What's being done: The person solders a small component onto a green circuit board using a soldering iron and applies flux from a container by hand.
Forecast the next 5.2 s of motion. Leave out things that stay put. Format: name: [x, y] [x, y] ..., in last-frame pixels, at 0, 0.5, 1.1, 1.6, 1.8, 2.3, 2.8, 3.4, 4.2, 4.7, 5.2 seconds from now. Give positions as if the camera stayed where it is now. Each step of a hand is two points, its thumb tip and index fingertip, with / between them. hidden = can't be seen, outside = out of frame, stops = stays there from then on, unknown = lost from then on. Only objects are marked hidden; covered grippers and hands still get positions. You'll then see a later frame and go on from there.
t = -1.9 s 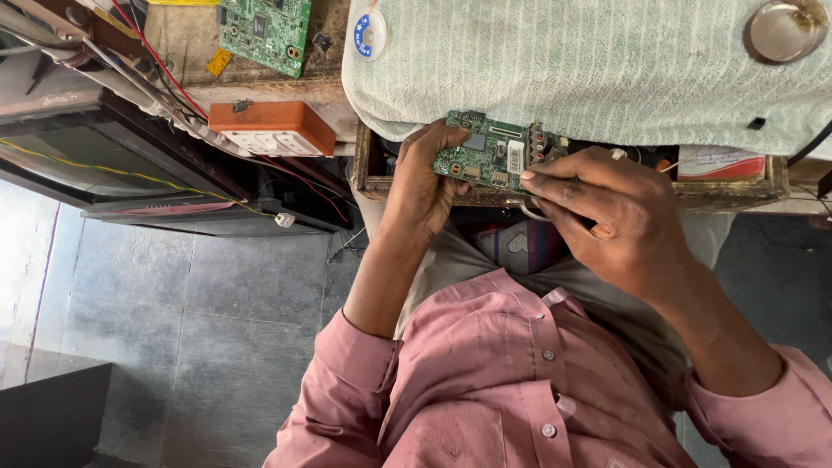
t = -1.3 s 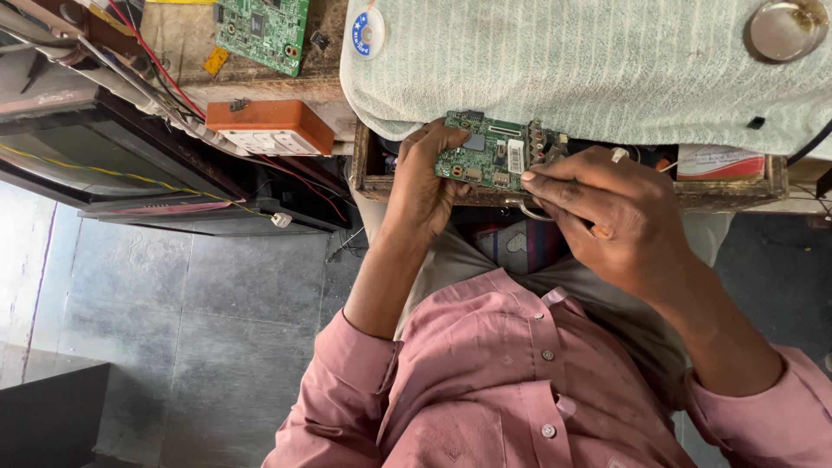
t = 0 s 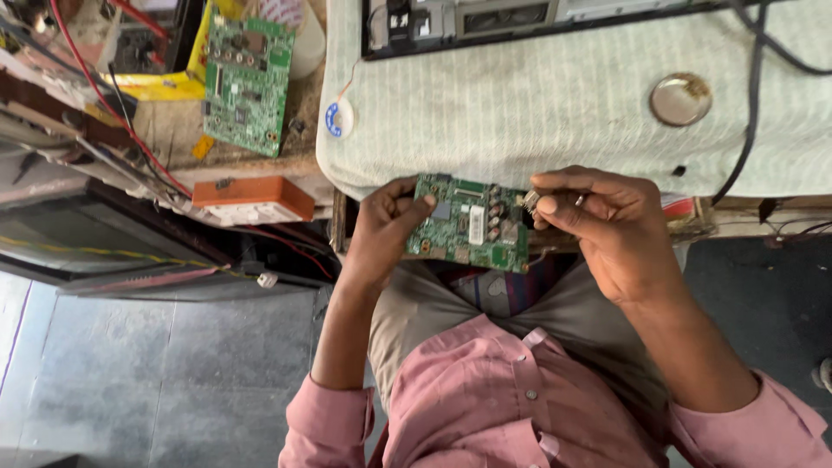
small metal connector: [530, 202] [557, 192] [565, 192] [556, 209] [552, 209] [557, 214] [569, 212] [579, 217] [751, 65] [712, 68] [708, 68]
round metal flux tin: [680, 99] [680, 99] [680, 99] [680, 99] [680, 99] [680, 99] [680, 99] [680, 99] [693, 109] [688, 102] [690, 110]
left hand: [434, 199]/[435, 188] [437, 205]/[419, 182] [466, 209]/[457, 185] [551, 218]/[557, 194] [545, 216]/[553, 195] [551, 220]/[559, 199] [557, 219]/[562, 202] [563, 221]/[562, 203] [706, 131]/[699, 14] [681, 122]/[685, 6] [679, 122]/[689, 2]
right hand: [549, 210]/[543, 180] [578, 203]/[570, 176] [587, 197]/[575, 177] [580, 204]/[569, 196] [577, 208]/[569, 200] [581, 214]/[566, 200] [585, 217]/[565, 200] [594, 222]/[577, 201] [760, 75]/[767, 50] [726, 76]/[727, 57] [730, 79]/[727, 56]

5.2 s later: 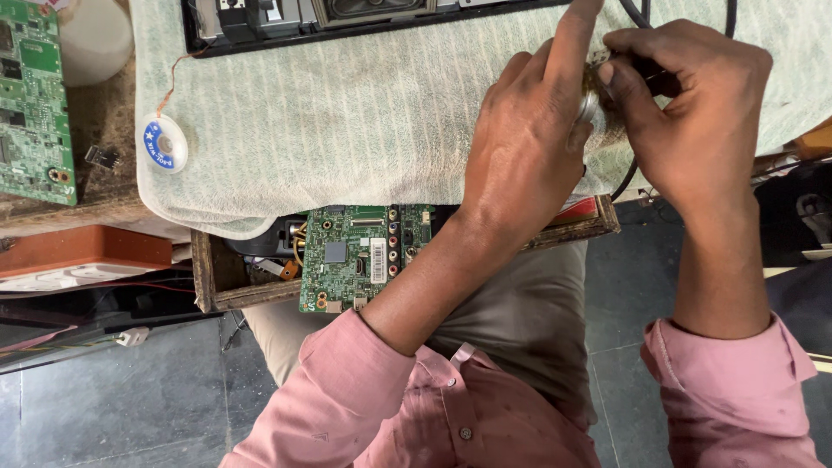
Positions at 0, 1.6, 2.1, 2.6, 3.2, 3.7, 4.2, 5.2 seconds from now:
small metal connector: [599, 60] [419, 107] [424, 98] [435, 103] [433, 109] stops
round metal flux tin: [585, 107] [554, 60] stops
left hand: [576, 122]/outside [410, 102]/[409, 90] [418, 87]/[414, 90] [422, 101]/[423, 96] stops
right hand: [621, 72]/[618, 47] outside unknown

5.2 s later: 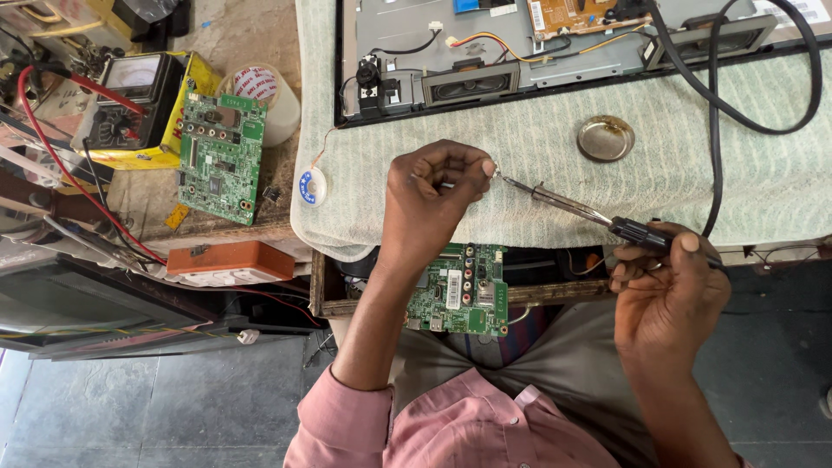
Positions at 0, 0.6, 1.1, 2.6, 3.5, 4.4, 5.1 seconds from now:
black-handled soldering iron: [610, 224] [756, 224] outside [604, 231] [604, 231] [598, 231] [595, 231]
right hand: [689, 239]/[650, 241] outside/[809, 269] outside [684, 254]/[649, 250] [685, 250]/[648, 250] [680, 247]/[641, 244] [674, 246]/[639, 244]

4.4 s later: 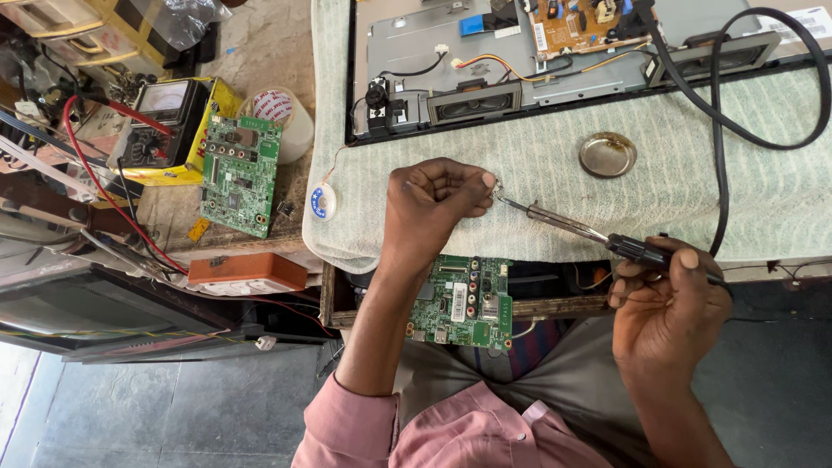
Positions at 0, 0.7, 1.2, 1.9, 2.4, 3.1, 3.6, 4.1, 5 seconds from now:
small metal connector: [498, 189] [498, 192] [498, 192] [498, 191] [493, 181] [479, 177] [477, 175] [477, 173] [478, 168]
black-handled soldering iron: [607, 241] [604, 241] [605, 242] [606, 242] [607, 242] [611, 239] [590, 234] [572, 236] [569, 234]
left hand: [488, 181]/[486, 177] [490, 181]/[488, 181] [489, 181]/[488, 181] [488, 181]/[487, 180] [482, 179]/[483, 176] [473, 176]/[481, 165] [469, 168]/[467, 173] [465, 165]/[463, 175] [473, 175]/[466, 178]
right hand: [689, 257]/[651, 253] [684, 256]/[649, 254] [686, 255]/[648, 253] [682, 258]/[648, 255] [686, 257]/[650, 254] [692, 254]/[655, 256] [659, 267]/[633, 252] [634, 272]/[614, 251] [631, 270]/[606, 251]

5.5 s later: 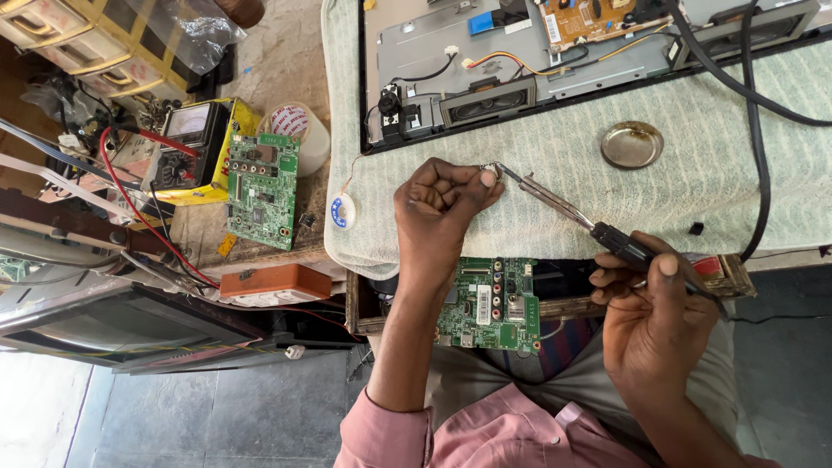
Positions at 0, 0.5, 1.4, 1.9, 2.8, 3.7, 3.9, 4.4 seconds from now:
small metal connector: [493, 169] [496, 170] [496, 169] [488, 173] [465, 218] [512, 268] [551, 275] [632, 211]
black-handled soldering iron: [594, 229] [595, 228] [600, 231] [675, 233] outside hidden hidden hidden
left hand: [487, 176]/[479, 180] [490, 178]/[481, 178] [496, 178]/[484, 176] [480, 182]/[472, 168] [450, 220]/[450, 212] [504, 272]/[505, 257] [539, 274]/[542, 258] [596, 215]/[577, 193]
right hand: [668, 263]/[636, 244] [668, 263]/[637, 245] [671, 264]/[644, 248] [784, 269]/[731, 262] unknown

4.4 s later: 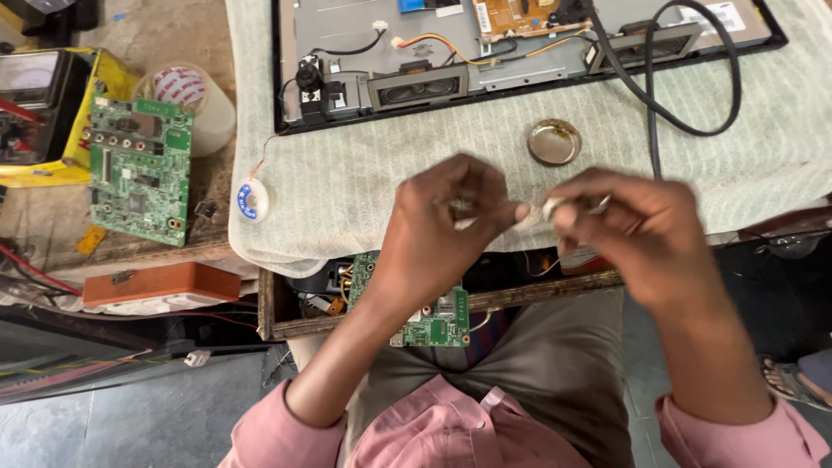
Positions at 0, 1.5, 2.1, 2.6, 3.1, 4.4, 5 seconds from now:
small metal connector: [550, 208] [558, 122] [551, 126] [548, 128] [574, 113] [556, 122] [567, 119]
left hand: [521, 212]/[504, 190] [563, 168]/[518, 85] [541, 163]/[510, 86] [539, 159]/[507, 83] [538, 162]/[509, 86] stops
right hand: [562, 219]/[553, 200] [571, 116]/[571, 108] [567, 120]/[564, 113] [566, 122]/[559, 116] [579, 111]/[569, 93] [559, 120]/[566, 111] [573, 120]/[572, 104]

